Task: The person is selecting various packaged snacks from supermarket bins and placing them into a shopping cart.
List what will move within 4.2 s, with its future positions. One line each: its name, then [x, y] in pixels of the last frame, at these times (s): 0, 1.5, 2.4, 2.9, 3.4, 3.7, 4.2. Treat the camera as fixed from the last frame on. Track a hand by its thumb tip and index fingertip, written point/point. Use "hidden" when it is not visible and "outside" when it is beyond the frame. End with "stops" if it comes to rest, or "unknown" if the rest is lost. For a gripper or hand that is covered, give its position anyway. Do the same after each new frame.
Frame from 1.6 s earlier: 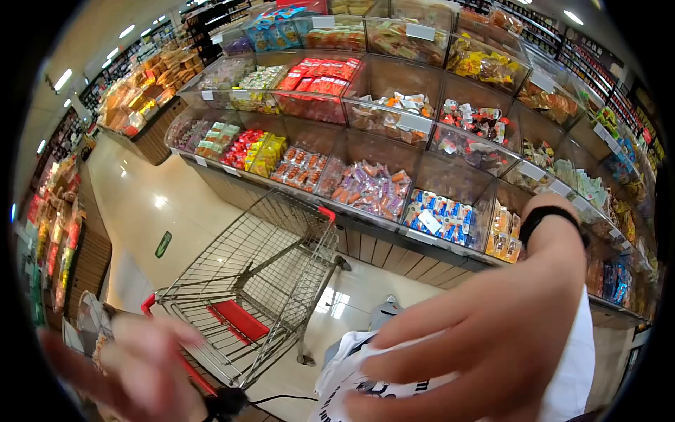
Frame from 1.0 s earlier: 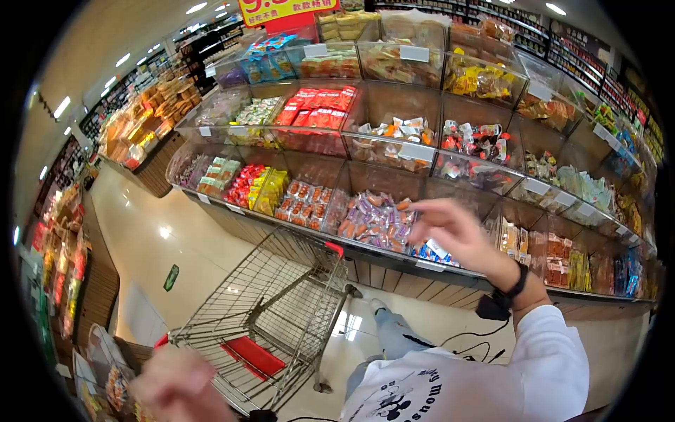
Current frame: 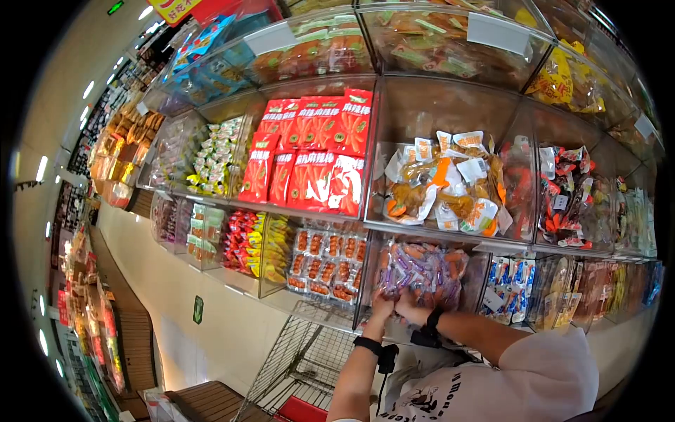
handful of purple-wrapped sausage snacks: [392, 300] [337, 409] hidden hidden hidden hidden hidden
handful of purple-wrapped sausage snacks: hidden hidden hidden [399, 313] [406, 313] [407, 316] [365, 355]
left hand: [390, 299]/[389, 288] [342, 416]/[330, 417] [369, 345]/[371, 337] [392, 314]/[387, 311] [406, 314]/[404, 310] [409, 319]/[407, 312] [356, 361]/[357, 356]
right hand: [397, 298]/[400, 292] [338, 410]/[339, 395] [412, 308]/[410, 309] [414, 305]/[409, 312] [415, 316]/[413, 320] [412, 318]/[410, 322] [362, 355]/[363, 341]

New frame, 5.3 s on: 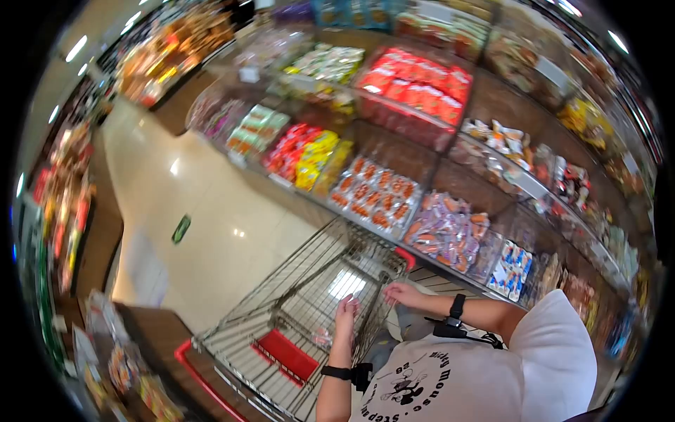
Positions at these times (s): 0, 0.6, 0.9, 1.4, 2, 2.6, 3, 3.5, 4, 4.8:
handful of purple-wrapped sausage snacks: hidden hidden hidden [425, 246] [430, 225] [390, 274] [327, 349] [310, 342] hidden hidden
left hand: [351, 303]/[352, 296] [431, 221]/[422, 209] [429, 229]/[423, 220] [430, 229]/[415, 225] [428, 230]/[425, 229] [394, 277]/[382, 275] [326, 348]/[317, 347] [317, 354]/[312, 353] [337, 373]/[332, 370] outside
right hand: [389, 292]/[385, 292] [432, 233]/[429, 235] [417, 245]/[421, 244] [423, 257]/[425, 257] [430, 232]/[431, 227] [392, 288]/[386, 272] [324, 351]/[323, 350] [314, 340]/[314, 337] outside [519, 242]/[511, 224]

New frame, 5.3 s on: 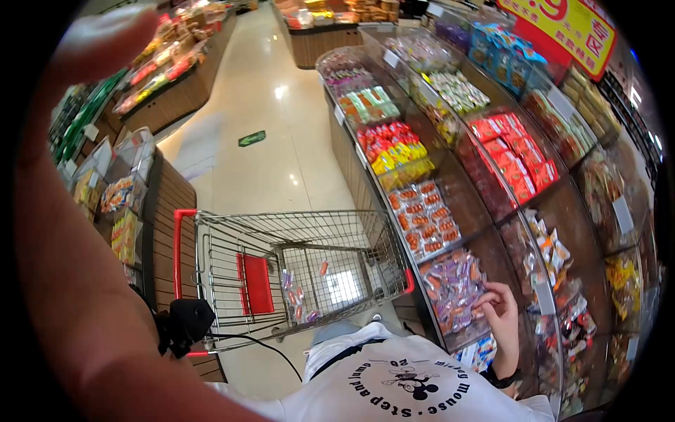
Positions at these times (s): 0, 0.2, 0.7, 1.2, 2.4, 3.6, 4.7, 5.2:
handful of purple-wrapped sausage snacks: hidden hidden hidden [457, 301] [448, 300] [330, 299] [320, 301] hidden
left hand: [334, 372]/[292, 421] [443, 300]/[584, 234] [447, 259]/[456, 237] [452, 294]/[453, 292] [443, 284]/[447, 284] [325, 291]/[332, 295] [323, 289]/[325, 288] [399, 287]/[400, 285]
right hand: [483, 305]/[487, 289] [481, 318]/[486, 303] [480, 315]/[480, 312] [467, 298]/[476, 303] [461, 296]/[472, 295] [330, 293]/[332, 294] [404, 291]/[404, 288] [442, 305]/[450, 304]

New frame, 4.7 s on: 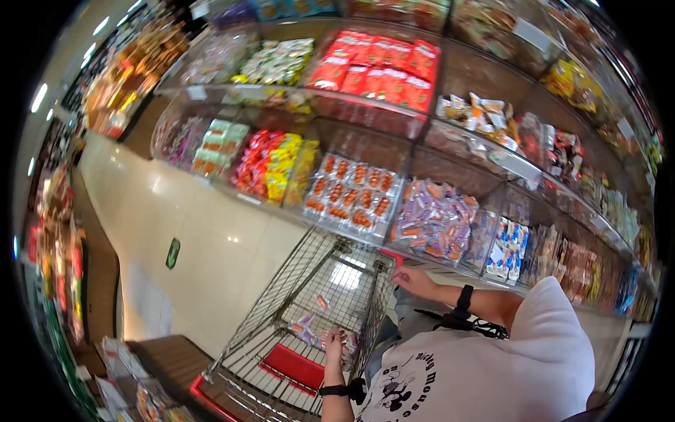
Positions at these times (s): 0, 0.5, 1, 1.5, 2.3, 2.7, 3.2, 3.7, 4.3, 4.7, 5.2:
handful of purple-wrapped sausage snacks: hidden hidden [431, 241] [436, 245] [372, 310] [328, 346] [338, 347] hidden hidden hidden hidden
left hand: [339, 331]/[339, 327] [390, 280]/[389, 274] [405, 272]/[405, 266] [410, 269]/[411, 260] [369, 312]/[364, 305] [323, 350]/[316, 348] [327, 351]/[318, 347] [355, 318]/[340, 313] [377, 309]/[361, 301] stops
right hand: [397, 280]/[395, 276] [435, 243]/[441, 235] [430, 250]/[434, 240] [436, 249]/[433, 241] [378, 313]/[368, 293] [325, 344]/[323, 337] [363, 309]/[358, 305] [429, 229]/[428, 221] [417, 239]/[413, 235] [428, 247]/[420, 240] [431, 254]/[427, 248]

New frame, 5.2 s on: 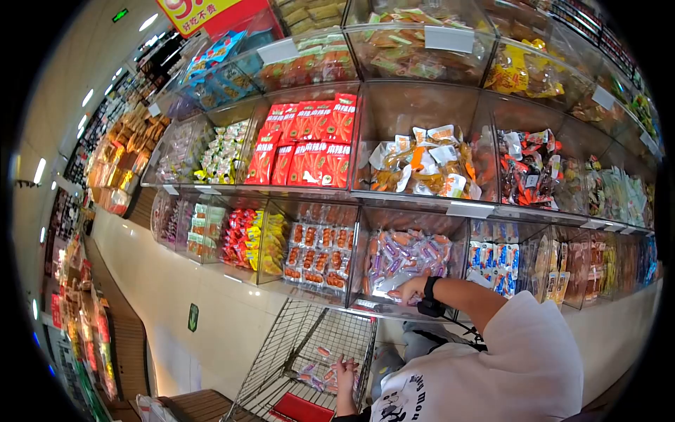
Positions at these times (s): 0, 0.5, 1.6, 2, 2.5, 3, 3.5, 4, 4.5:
handful of purple-wrapped sausage snacks: [395, 286] [408, 298] [312, 398] [306, 396] [286, 383] [341, 357] [356, 339] [353, 336] [323, 372]
left hand: [350, 362]/[342, 355] [348, 351]/[346, 342] [299, 400]/[300, 395] [300, 398]/[302, 394] [294, 384]/[292, 383] [331, 344]/[335, 341] [353, 336]/[353, 329] [354, 333]/[350, 325] [321, 370]/[320, 364]
right hand: [402, 305]/[401, 298] [399, 294]/[394, 291] [307, 389]/[310, 386] [299, 392]/[304, 387] [314, 376]/[318, 373] [349, 329]/[353, 329] [374, 263]/[379, 269] [379, 270]/[381, 273] [378, 281]/[378, 282]

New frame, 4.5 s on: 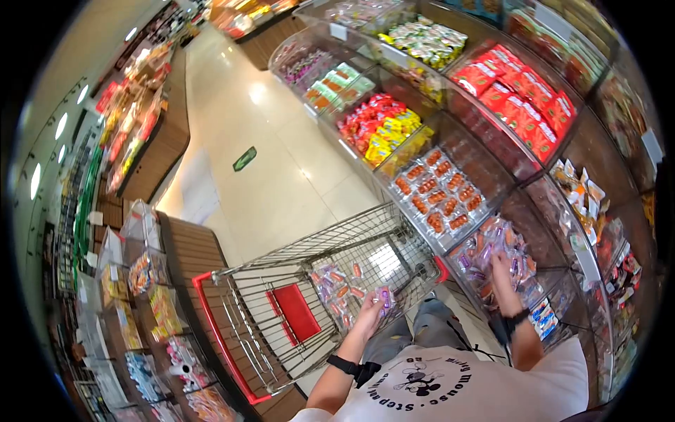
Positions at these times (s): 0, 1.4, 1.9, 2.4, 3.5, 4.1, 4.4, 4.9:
handful of purple-wrapped sausage snacks: hidden hidden [500, 230] [481, 238] [501, 246] [390, 331] [350, 340] [340, 332]
left hand: [384, 298]/[385, 291] [457, 274]/[462, 270] [488, 236]/[488, 231] [484, 230]/[476, 224] [505, 250]/[497, 250] [383, 324]/[387, 322] [342, 340]/[348, 334] [336, 328]/[339, 322]
right hand: [488, 256]/[488, 257] [488, 272]/[488, 266] [497, 236]/[509, 229] [489, 240]/[487, 239] [497, 255]/[507, 244] [386, 331]/[389, 318] [348, 336]/[355, 329] [375, 322]/[376, 318]

